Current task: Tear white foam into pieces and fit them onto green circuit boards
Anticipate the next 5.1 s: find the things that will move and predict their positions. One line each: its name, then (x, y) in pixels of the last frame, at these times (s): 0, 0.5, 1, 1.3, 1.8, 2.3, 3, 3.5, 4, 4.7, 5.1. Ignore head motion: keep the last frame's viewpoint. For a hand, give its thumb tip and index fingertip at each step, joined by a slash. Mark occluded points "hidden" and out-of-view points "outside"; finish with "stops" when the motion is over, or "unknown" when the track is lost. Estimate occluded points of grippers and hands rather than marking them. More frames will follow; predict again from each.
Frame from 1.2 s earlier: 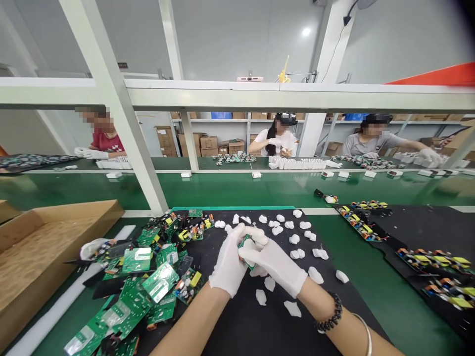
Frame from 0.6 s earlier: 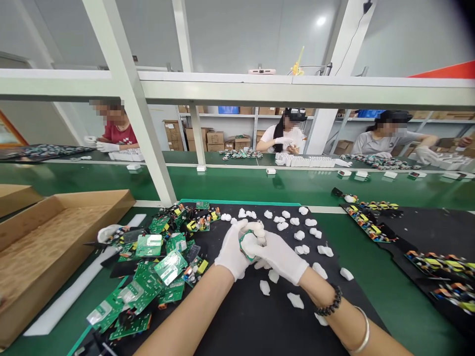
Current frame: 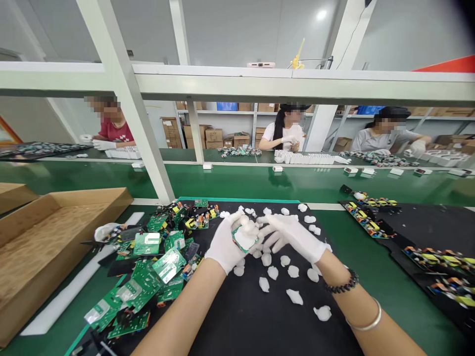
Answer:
green circuit board with yellow components: (245, 238) (250, 211) (258, 219) (243, 215) (239, 219) (244, 221) (250, 221) (259, 222) (252, 224) (236, 219) (215, 208)
small white foam piece: hidden hidden hidden hidden hidden (267, 217) (288, 213) (271, 212) (278, 220) hidden hidden
left hand: (245, 212)/(240, 225) (249, 214)/(247, 198) (259, 215)/(256, 199) (246, 211)/(243, 196) (241, 211)/(232, 194) (243, 213)/(244, 202) (248, 212)/(247, 199) (257, 218)/(255, 196) (251, 217)/(253, 201) (233, 211)/(235, 198) (208, 200)/(213, 186)
right hand: (264, 216)/(257, 227) (263, 240)/(254, 236) (267, 222)/(260, 223) (269, 234)/(260, 224) (257, 232)/(250, 231) (268, 213)/(269, 223) (292, 195)/(292, 218) (280, 204)/(275, 214) (275, 203)/(270, 220) outside/(206, 324) outside/(205, 289)

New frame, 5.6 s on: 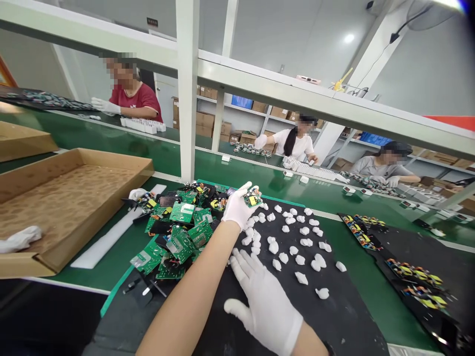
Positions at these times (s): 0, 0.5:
right hand: (227, 305)/(231, 258) (246, 316)/(240, 274)

